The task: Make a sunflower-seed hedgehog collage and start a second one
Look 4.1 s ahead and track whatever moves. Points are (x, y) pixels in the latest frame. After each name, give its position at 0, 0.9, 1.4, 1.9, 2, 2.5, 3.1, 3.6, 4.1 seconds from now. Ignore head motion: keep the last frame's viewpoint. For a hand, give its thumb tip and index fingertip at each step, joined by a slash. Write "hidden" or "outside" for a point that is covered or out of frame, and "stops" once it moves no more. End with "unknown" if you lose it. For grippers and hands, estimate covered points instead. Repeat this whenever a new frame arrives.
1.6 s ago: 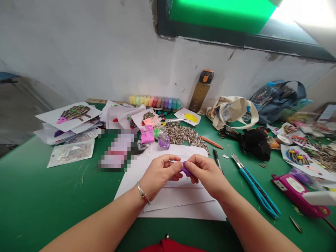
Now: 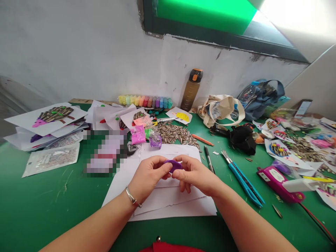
flattened piece of purple clay: (174, 166) (175, 169) (173, 166) (176, 165) (175, 166) (177, 166) (178, 172) (177, 170) (177, 173)
left hand: (175, 165)/(174, 169) (176, 162)/(173, 173) (177, 167)/(174, 168) (178, 164)/(176, 168) (178, 165)/(175, 170) (175, 162)/(175, 174) (179, 168)/(176, 177) (178, 165)/(176, 173) (177, 165)/(174, 173)
right hand: (171, 172)/(172, 170) (175, 164)/(178, 170) (174, 170)/(175, 169) (176, 169)/(176, 170) (175, 168)/(175, 169) (176, 168)/(176, 174) (175, 166)/(178, 172) (177, 161)/(174, 167) (177, 163)/(175, 169)

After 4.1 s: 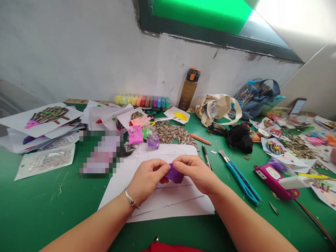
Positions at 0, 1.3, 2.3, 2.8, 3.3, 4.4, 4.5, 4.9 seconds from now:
flattened piece of purple clay: (175, 174) (172, 164) (174, 163) (173, 160) (170, 165) stops
left hand: (175, 165)/(172, 173) (174, 166)/(172, 163) (171, 161)/(171, 164) (165, 160)/(165, 155) (158, 157)/(160, 158) (153, 161)/(160, 159) stops
right hand: (174, 163)/(173, 169) (175, 168)/(174, 160) (178, 164)/(175, 157) (181, 156)/(177, 156) (177, 161)/(174, 165) (171, 161)/(165, 162) (171, 161)/(166, 163) (174, 160)/(171, 163)

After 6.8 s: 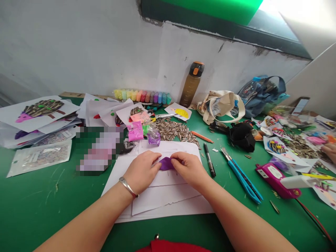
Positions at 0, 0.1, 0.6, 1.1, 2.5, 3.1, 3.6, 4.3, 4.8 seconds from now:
right hand: (174, 160)/(169, 163) (174, 161)/(169, 163) (178, 160)/(175, 159) (188, 154)/(181, 153) (188, 162)/(172, 159) (186, 162)/(171, 158) (182, 163)/(170, 160) (180, 164)/(168, 162) (183, 161)/(169, 158)

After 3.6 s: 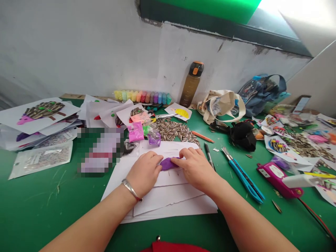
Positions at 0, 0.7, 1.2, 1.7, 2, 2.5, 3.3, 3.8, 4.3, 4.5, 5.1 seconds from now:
right hand: (183, 163)/(170, 160) (181, 164)/(168, 162) (184, 161)/(169, 158) (182, 162)/(168, 159) (178, 164)/(167, 162) (181, 162)/(169, 159) (175, 165)/(164, 162) (172, 166)/(162, 163) (170, 167)/(161, 164) (171, 166)/(161, 164) (177, 165)/(163, 164)

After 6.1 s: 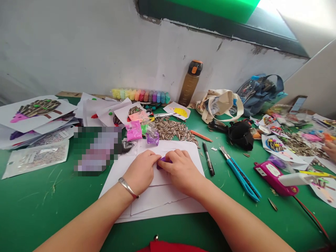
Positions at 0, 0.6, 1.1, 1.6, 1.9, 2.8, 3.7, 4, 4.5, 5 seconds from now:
right hand: (168, 166)/(158, 163) (169, 168)/(158, 166) (173, 167)/(160, 167) (173, 171)/(160, 170) (173, 173)/(160, 172) (181, 169)/(168, 170) (185, 167)/(171, 172) (184, 169)/(172, 174) stops

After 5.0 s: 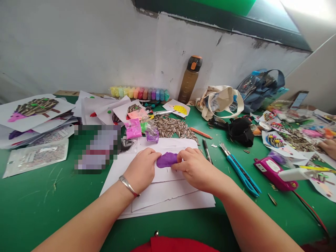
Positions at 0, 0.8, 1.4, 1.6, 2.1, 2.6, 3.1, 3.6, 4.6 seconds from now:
right hand: (183, 167)/(172, 172) (190, 164)/(176, 169) (190, 164)/(179, 170) (190, 165)/(180, 172) (190, 164)/(180, 170) (192, 165)/(181, 172) (193, 162)/(181, 167) (195, 163)/(182, 167) (187, 168)/(176, 175)

